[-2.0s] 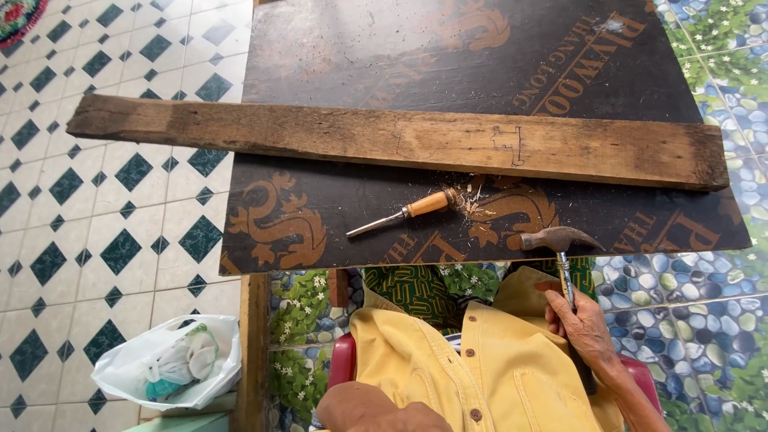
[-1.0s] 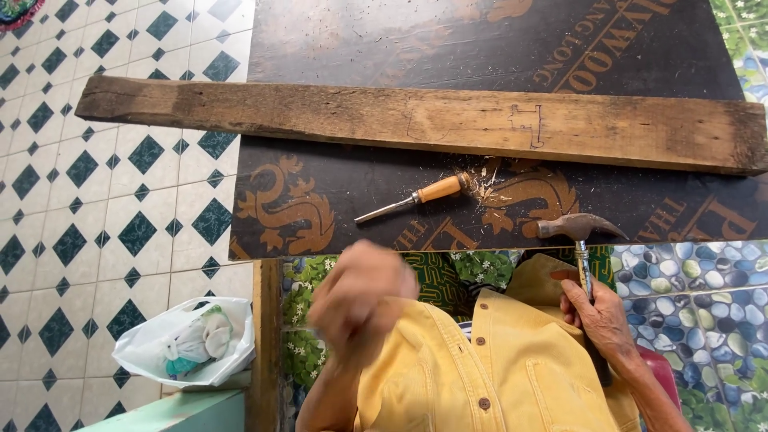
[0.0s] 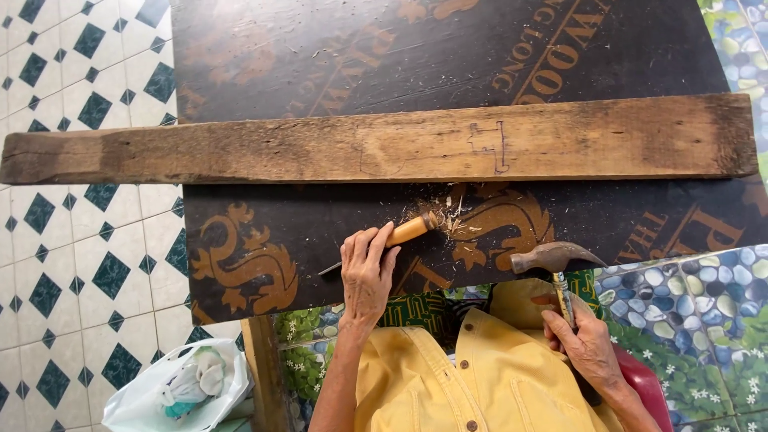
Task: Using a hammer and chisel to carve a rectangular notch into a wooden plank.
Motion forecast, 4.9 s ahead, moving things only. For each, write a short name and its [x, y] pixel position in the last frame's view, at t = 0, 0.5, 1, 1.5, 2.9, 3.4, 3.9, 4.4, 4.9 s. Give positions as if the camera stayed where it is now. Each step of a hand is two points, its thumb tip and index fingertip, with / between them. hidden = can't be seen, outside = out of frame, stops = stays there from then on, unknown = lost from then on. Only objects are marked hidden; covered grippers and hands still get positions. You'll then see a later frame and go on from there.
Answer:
wooden-handled chisel: [384, 242] [385, 249] [385, 251] [383, 252] [372, 220] [366, 216] [354, 216] [356, 216] [360, 219]
claw hammer: [564, 302] [563, 306] [559, 309] [556, 308] hidden hidden [719, 228] [728, 215] [716, 223]
long wooden plank: [378, 146] [378, 146] [378, 146] [378, 146] [378, 146] [378, 146] [362, 160] [377, 161] [382, 161]
left hand: [396, 246]/[390, 225] [409, 247]/[401, 228] [409, 246]/[402, 229] [409, 247]/[402, 230] [395, 214]/[375, 201] [387, 206]/[368, 196] [366, 204]/[355, 198] [372, 207]/[360, 196] [378, 213]/[364, 199]

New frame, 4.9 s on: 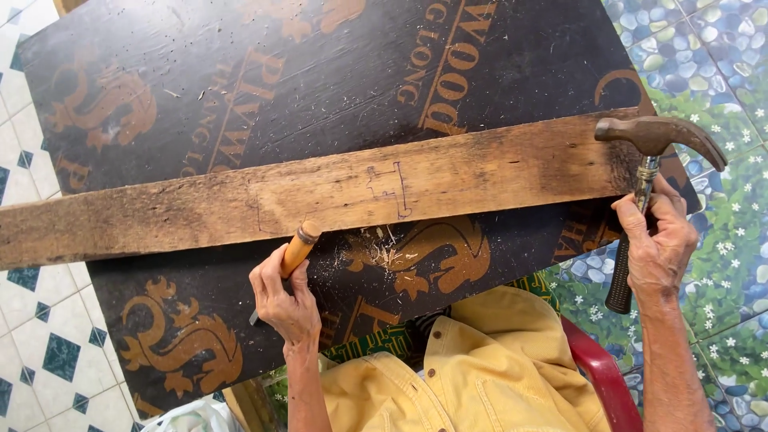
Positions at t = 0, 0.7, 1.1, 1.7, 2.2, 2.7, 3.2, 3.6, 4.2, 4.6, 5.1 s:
wooden-handled chisel: [289, 265] [294, 262] [293, 263] [294, 264] [287, 270] [258, 259] [244, 251] [221, 230] [233, 228] [277, 257] [266, 230]
claw hammer: [642, 196] [641, 197] [640, 196] [640, 195] [665, 189] [647, 171] [623, 147] [624, 191] [597, 229] [601, 228] [595, 232]
long wooden plank: [300, 196] [300, 199] [298, 198] [295, 197] [297, 194] [299, 189] [285, 188] [270, 180] [256, 169] [263, 169] [271, 159]
left hand: [302, 260]/[284, 248] [306, 258]/[288, 246] [307, 259]/[288, 246] [309, 260]/[291, 247] [304, 263]/[285, 248] [280, 239]/[267, 239] [258, 228]/[248, 229] [234, 209]/[217, 221] [265, 209]/[226, 208] [308, 238]/[275, 237] [294, 211]/[265, 220]
right hand: [624, 203]/[623, 200] [624, 203]/[622, 199] [624, 204]/[620, 200] [622, 205]/[621, 201] [644, 191]/[643, 182] unknown

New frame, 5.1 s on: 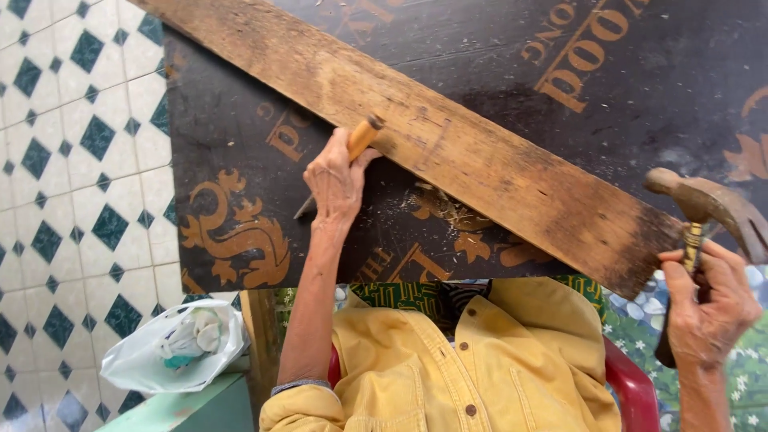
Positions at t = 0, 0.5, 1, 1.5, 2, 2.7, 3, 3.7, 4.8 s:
wooden-handled chisel: [349, 156] [320, 133] [404, 147] [378, 167] [331, 164] [350, 188] [338, 169] [313, 141] [540, 238]
claw hammer: [691, 254] [626, 272] [622, 266] [622, 263] [621, 266] [625, 273] [635, 269] [582, 275] [579, 230]
long wooden plank: [360, 95] [349, 80] [358, 88] [355, 82] [355, 92] [350, 92] [340, 75] [338, 80] [323, 93]
left hand: [381, 146]/[351, 146] [347, 125]/[320, 130] [415, 156]/[419, 133] [408, 159]/[380, 148] [352, 158]/[333, 145] [387, 175]/[333, 140] [380, 155]/[325, 118] [340, 135]/[320, 117] [556, 226]/[611, 226]
right hand: [674, 260]/[669, 252] [611, 278]/[607, 276] [609, 274]/[602, 271] [608, 275]/[604, 270] [607, 274]/[604, 270] [609, 281]/[608, 273] [599, 278]/[616, 277] [554, 280]/[568, 284] [596, 243]/[607, 219]

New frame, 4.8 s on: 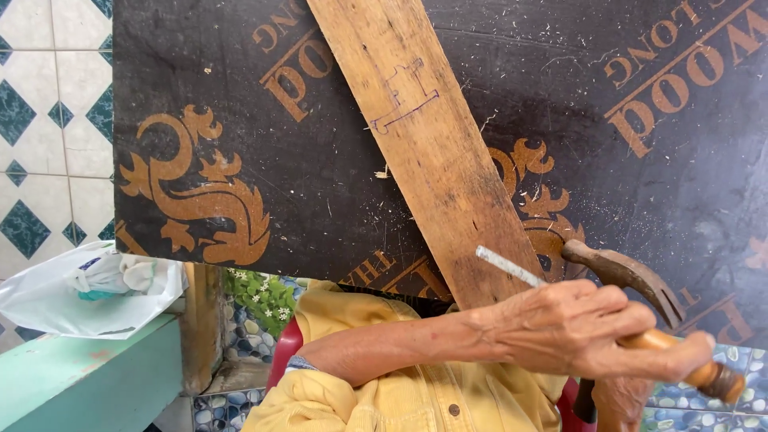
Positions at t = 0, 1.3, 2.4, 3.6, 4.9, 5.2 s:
wooden-handled chisel: [600, 322] [638, 246] [504, 345] [513, 348] [570, 337] [585, 309]
claw hammer: [612, 294] [600, 338] [598, 311] [598, 308] [593, 297] [597, 318]
left hand: [626, 318]/[695, 342] [672, 230]/[740, 247] [542, 352]/[564, 346] [552, 371]/[579, 358] [585, 319]/[645, 352] [597, 293]/[666, 322]
right hand: [625, 313]/[648, 295] [601, 315]/[589, 340] [591, 315]/[578, 317] [592, 313]/[577, 314] [581, 325]/[591, 313] [596, 317]/[575, 350]

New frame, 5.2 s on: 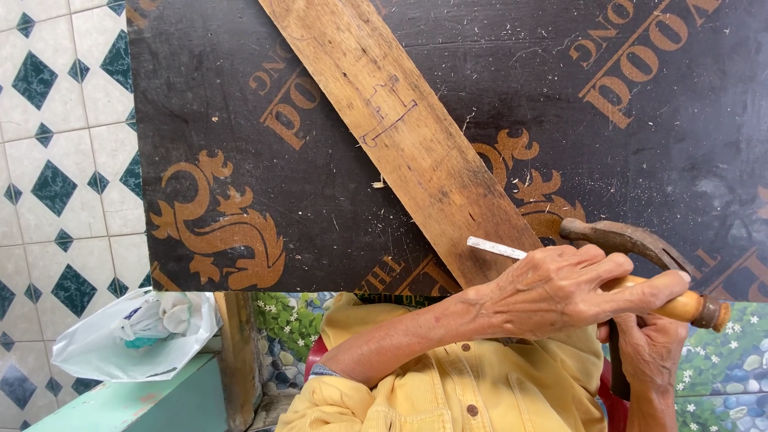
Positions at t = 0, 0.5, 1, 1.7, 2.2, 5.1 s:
wooden-handled chisel: [595, 278] [622, 238] [624, 207] [627, 195] [628, 195] [624, 143]
claw hammer: [622, 294] [619, 318] [620, 293] [622, 282] [624, 283] hidden
left hand: [605, 261]/[677, 278] [640, 223]/[708, 231] [648, 182]/[724, 192] [666, 174]/[727, 169] [674, 175]/[727, 171] [679, 112]/[696, 95]
right hand: [621, 293]/[605, 330] [618, 291]/[608, 306] [618, 290]/[603, 293] stops

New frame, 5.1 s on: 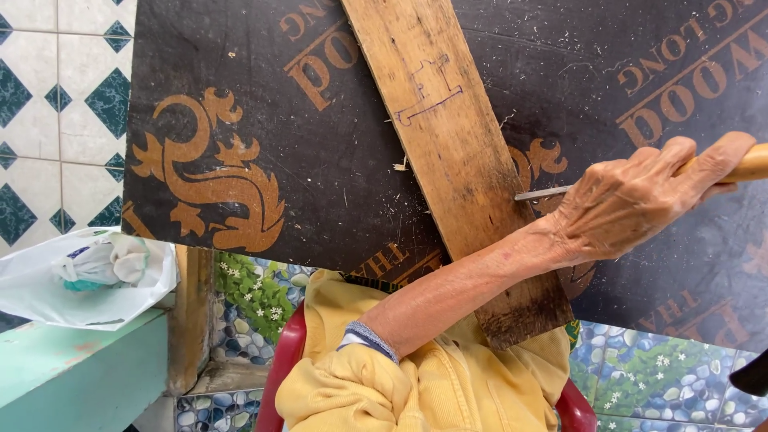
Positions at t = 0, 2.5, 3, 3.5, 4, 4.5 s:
wooden-handled chisel: [648, 178] [639, 198] [395, 99] [393, 121] [610, 292] [623, 237]
claw hammer: hidden [706, 355] [607, 301] [591, 312] [555, 353] [580, 322]
long wooden plank: [415, 66] [415, 66] [399, 16] [412, 55] [392, 68] [392, 68]
left hand: [707, 159]/[732, 145] [732, 204]/[742, 155] [416, 100]/[403, 83] [410, 124]/[397, 98] [659, 308]/[674, 273] [659, 224]/[688, 218]

